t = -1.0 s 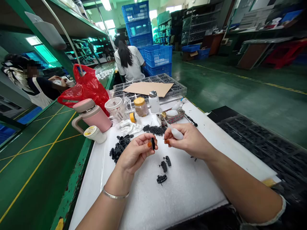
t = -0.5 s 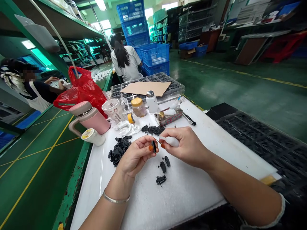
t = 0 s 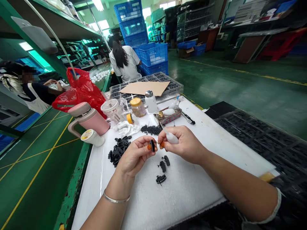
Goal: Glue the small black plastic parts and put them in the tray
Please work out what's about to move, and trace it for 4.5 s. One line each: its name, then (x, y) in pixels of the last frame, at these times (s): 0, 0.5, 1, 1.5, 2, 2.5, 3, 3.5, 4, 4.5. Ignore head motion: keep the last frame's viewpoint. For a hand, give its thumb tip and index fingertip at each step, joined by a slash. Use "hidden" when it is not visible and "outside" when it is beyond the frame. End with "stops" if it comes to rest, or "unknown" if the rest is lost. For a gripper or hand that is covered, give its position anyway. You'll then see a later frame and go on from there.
white needle-tip glue bottle: (171, 137) (168, 145) (167, 142) (171, 134) (170, 126) (173, 127) (173, 128) (172, 128) (183, 114) (190, 113)
curved black plastic part: (153, 146) (154, 147) (155, 146) (151, 141) (147, 139) (149, 140) (150, 142) (150, 141) (149, 141) (147, 139)
left hand: (155, 147)/(154, 141) (155, 147)/(155, 141) (156, 148)/(156, 145) (152, 142)/(151, 140) (151, 140)/(144, 127) (152, 143)/(146, 128) (152, 143)/(148, 129) (151, 143)/(148, 129) (151, 143)/(147, 129) (151, 141)/(144, 127)
right hand: (164, 144)/(161, 146) (164, 148)/(157, 148) (162, 146)/(160, 146) (160, 137)/(164, 137) (166, 126)/(166, 122) (167, 130)/(169, 128) (166, 129)/(168, 128) (166, 129)/(168, 128) (184, 110)/(182, 112) (177, 114)/(180, 116)

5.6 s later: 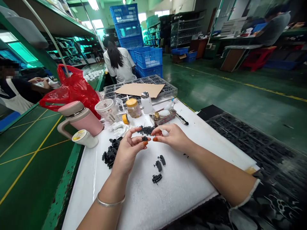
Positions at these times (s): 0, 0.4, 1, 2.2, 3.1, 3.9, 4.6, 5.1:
white needle-tip glue bottle: (165, 132) (162, 135) (184, 115) (167, 138) (164, 140) (164, 140) (161, 146) (160, 152)
curved black plastic part: (145, 139) (150, 140) (169, 117) (153, 146) (152, 149) (152, 149) (151, 148) (152, 151)
tiny black plastic fitting: hidden hidden hidden (148, 142) (147, 145) (147, 146) (148, 146) (148, 150)
left hand: (148, 141)/(141, 129) (153, 142)/(138, 124) (141, 133)/(140, 132) (148, 143)/(146, 139) (148, 146)/(147, 143) (149, 146)/(147, 143) (150, 146)/(146, 143) (150, 153)/(149, 148)
right hand: (152, 138)/(152, 136) (148, 139)/(150, 140) (169, 114)/(171, 120) (153, 144)/(157, 148) (150, 146)/(157, 150) (151, 147)/(158, 150) (154, 146)/(156, 150) (156, 150)/(157, 154)

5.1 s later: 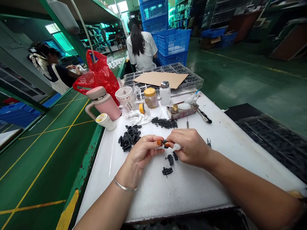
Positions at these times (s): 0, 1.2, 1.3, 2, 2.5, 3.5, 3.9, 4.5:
white needle-tip glue bottle: (176, 147) (180, 140) (185, 135) (200, 140) (198, 130) (184, 133) (185, 135) (178, 139)
curved black plastic part: (166, 144) (169, 169) stops
curved black plastic part: hidden hidden hidden hidden (155, 135) (161, 136) stops
thin black pin: hidden hidden hidden hidden hidden (165, 135) (165, 135) (166, 141)
left hand: (164, 145)/(163, 140) (142, 134)/(143, 133) (142, 136)/(143, 135) (142, 135)/(142, 136) (155, 136)/(156, 132) (162, 140)/(158, 134) (160, 138)/(157, 132) (163, 140)/(160, 130)
right hand: (171, 144)/(171, 148) (172, 146)/(180, 147) (179, 140)/(184, 142) (204, 149)/(203, 149) (192, 136)/(186, 136) (169, 137)/(167, 134) (170, 136)/(170, 135) (170, 143)/(171, 142)

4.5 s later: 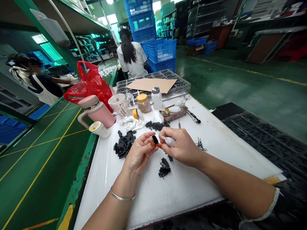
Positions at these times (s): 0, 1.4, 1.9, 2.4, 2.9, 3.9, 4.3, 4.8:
white needle-tip glue bottle: (169, 141) (169, 140) (167, 141) (169, 144) (171, 141) (169, 136) (178, 127) (181, 121)
right hand: (163, 145)/(163, 144) (163, 144)/(167, 145) (164, 145)/(165, 146) (168, 146)/(167, 148) (163, 141)/(168, 144) (157, 142)/(164, 140) (175, 118)/(171, 121) (172, 125)/(179, 120)

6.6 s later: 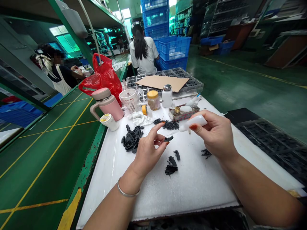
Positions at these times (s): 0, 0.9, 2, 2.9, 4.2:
white needle-tip glue bottle: (194, 123) (194, 119) (190, 126) (187, 126) (187, 138)
curved black plastic part: (168, 139) (166, 135) (177, 127) (176, 128) (172, 139)
left hand: (166, 142)/(164, 124) (166, 139)/(157, 120) (165, 135)/(156, 120) (159, 126)/(160, 125) (161, 139)/(156, 135)
right hand: (188, 123)/(190, 123) (182, 128)/(187, 118) (173, 131)/(175, 130) (176, 132)/(176, 134) (174, 141)/(176, 147)

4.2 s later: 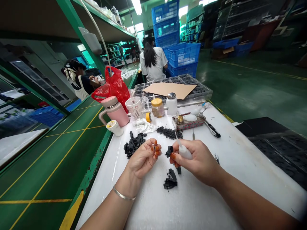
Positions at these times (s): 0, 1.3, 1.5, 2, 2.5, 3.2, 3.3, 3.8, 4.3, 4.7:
white needle-tip glue bottle: (185, 152) (183, 156) (183, 157) (182, 157) (183, 157) (183, 160) (183, 161) (182, 162) (178, 169) (178, 170)
curved black plastic part: (169, 151) (167, 156) stops
tiny black plastic fitting: (155, 148) (157, 156) (156, 156) (156, 156) (158, 156) (158, 158) (158, 158) (160, 159) (159, 157) (159, 156)
left hand: (159, 150)/(155, 145) (160, 153)/(156, 153) (160, 153)/(155, 153) (161, 153)/(155, 153) (161, 155)/(158, 152) (162, 155)/(158, 156) (162, 156)/(158, 156) (164, 158)/(159, 158) (163, 156)/(161, 156) (162, 156)/(160, 157)
right hand: (171, 154)/(174, 161) (170, 159)/(171, 166) (170, 160)/(172, 166) (170, 160)/(171, 165) (170, 160)/(172, 165) (174, 161)/(169, 161) (174, 161)/(169, 161) (173, 160)/(168, 160) (177, 159)/(169, 160) (177, 158)/(168, 159)

